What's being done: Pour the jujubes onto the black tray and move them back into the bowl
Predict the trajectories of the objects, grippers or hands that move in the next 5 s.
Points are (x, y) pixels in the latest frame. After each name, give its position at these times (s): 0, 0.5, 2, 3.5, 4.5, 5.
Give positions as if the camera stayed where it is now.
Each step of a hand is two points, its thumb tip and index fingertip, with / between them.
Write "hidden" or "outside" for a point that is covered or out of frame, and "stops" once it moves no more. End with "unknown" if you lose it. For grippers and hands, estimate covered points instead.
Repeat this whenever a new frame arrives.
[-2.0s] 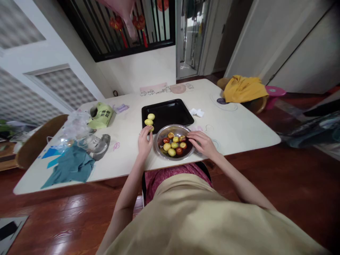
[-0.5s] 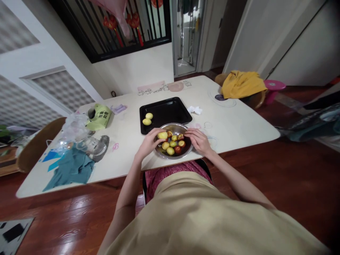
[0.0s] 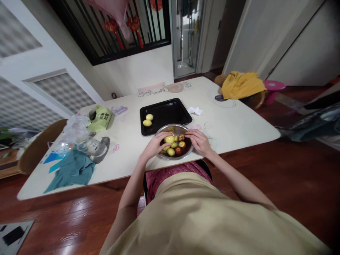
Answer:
large yellow fruit: (147, 123) (147, 123) (150, 123) (174, 146) stops
left hand: (172, 144)/(174, 135) (165, 135)/(166, 129) (154, 125)/(149, 120) (176, 152)/(175, 139) (163, 142)/(169, 137) (163, 142)/(169, 139)
right hand: (190, 138)/(183, 138) (190, 138)/(183, 138) (190, 138)/(183, 138) (190, 138)/(183, 139) (153, 119)/(147, 117) (155, 120)/(150, 114)

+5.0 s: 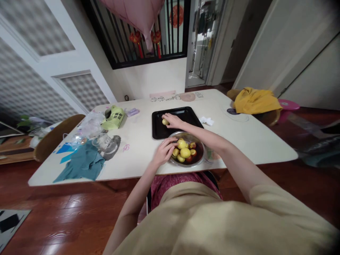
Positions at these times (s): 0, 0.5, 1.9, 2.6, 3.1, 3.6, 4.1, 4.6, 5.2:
steel bowl: (185, 149) (185, 149) (185, 149) (185, 149) (185, 149) (185, 149) (186, 145) (180, 119) (181, 113)
large yellow fruit: (181, 144) (181, 144) (181, 144) (181, 144) (181, 144) (181, 144) (181, 144) (174, 119) (158, 123)
large yellow fruit: (185, 152) (185, 152) (185, 152) (185, 152) (185, 152) (185, 152) (185, 152) (178, 127) (161, 128)
large yellow fruit: (165, 121) (192, 138) (194, 147) (194, 147) (194, 147) (194, 147) (194, 147) (182, 120) (168, 132)
left hand: (173, 148)/(179, 146) (173, 148)/(179, 145) (172, 148)/(179, 145) (172, 148)/(179, 145) (172, 148)/(178, 145) (172, 148)/(179, 145) (168, 146)/(172, 137) (166, 143)/(167, 133) (169, 143)/(169, 133)
right hand: (166, 125)/(161, 119) (191, 141)/(188, 133) (194, 148)/(191, 144) (200, 143)/(195, 143) (202, 142)/(198, 142) (199, 144)/(198, 141) (196, 145)/(198, 147) (188, 116)/(187, 120) (187, 107)/(187, 106)

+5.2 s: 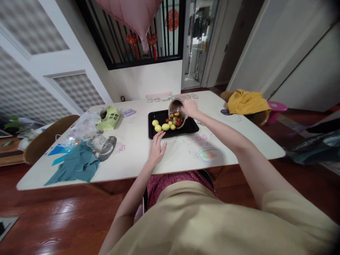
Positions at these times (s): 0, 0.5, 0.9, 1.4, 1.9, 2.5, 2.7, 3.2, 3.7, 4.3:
steel bowl: (177, 113) (185, 111) (184, 135) (182, 152) stops
mottled yellow-brown jujube: hidden hidden hidden hidden (183, 125) (183, 148) stops
mottled yellow-brown jujube: hidden hidden hidden (177, 120) (177, 120) (177, 120) (177, 120) (177, 120) (178, 128) (181, 140)
left hand: (165, 142)/(166, 133) (165, 142)/(165, 133) (160, 142)/(162, 132) (163, 147)/(169, 137) (164, 147)/(170, 139) (163, 147)/(169, 139) (162, 146)/(169, 139) (168, 123)/(172, 121) unknown
right hand: (183, 107)/(182, 107) (189, 104)/(187, 104) (192, 127)/(190, 126) (182, 125)/(183, 125) (183, 129)/(180, 125) (183, 153)/(178, 148) (183, 151)/(179, 147) (203, 147)/(195, 146) (200, 147)/(192, 146) (198, 149)/(191, 147)

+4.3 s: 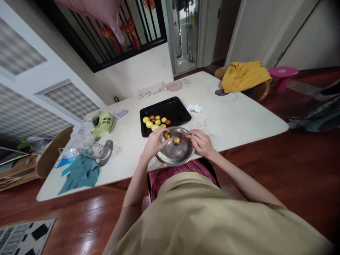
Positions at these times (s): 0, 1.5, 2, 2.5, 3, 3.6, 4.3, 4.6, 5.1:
mottled yellow-brown jujube: (167, 135) (169, 144) stops
mottled yellow-brown jujube: (152, 118) hidden (153, 112) (176, 143) (181, 147) stops

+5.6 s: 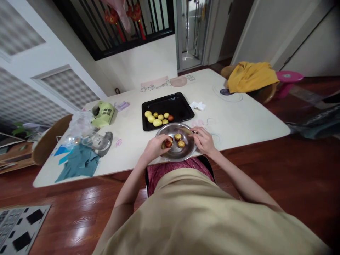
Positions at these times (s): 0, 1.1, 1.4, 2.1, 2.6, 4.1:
red-brown jujube: (171, 118) (171, 118) (171, 118) (173, 116) (176, 120) (175, 144)
left hand: (168, 148)/(170, 143) (162, 138)/(164, 140) (161, 142)/(166, 143) stops
right hand: (193, 137)/(188, 138) (192, 128)/(187, 129) (177, 119)/(173, 119) (172, 121)/(171, 118) (177, 125)/(174, 121) (173, 118)/(169, 116)

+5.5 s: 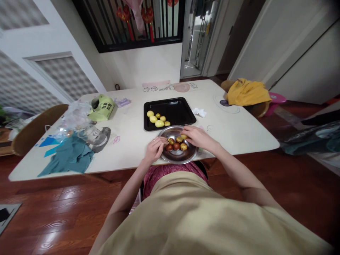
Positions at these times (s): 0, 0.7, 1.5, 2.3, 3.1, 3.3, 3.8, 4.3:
yellow-green jujube: (158, 115) (158, 115) (158, 115) (159, 112) (169, 148) (170, 150) (171, 153) (176, 154)
left hand: (163, 145)/(169, 146) (163, 144)/(168, 146) (155, 117)/(158, 116) (157, 115)/(161, 112) (169, 151)/(176, 148) (169, 153)/(177, 151) (169, 154)/(175, 154) (172, 147)/(173, 145)
right hand: (186, 138)/(180, 137) (187, 140)/(180, 139) (197, 137)/(189, 138) stops

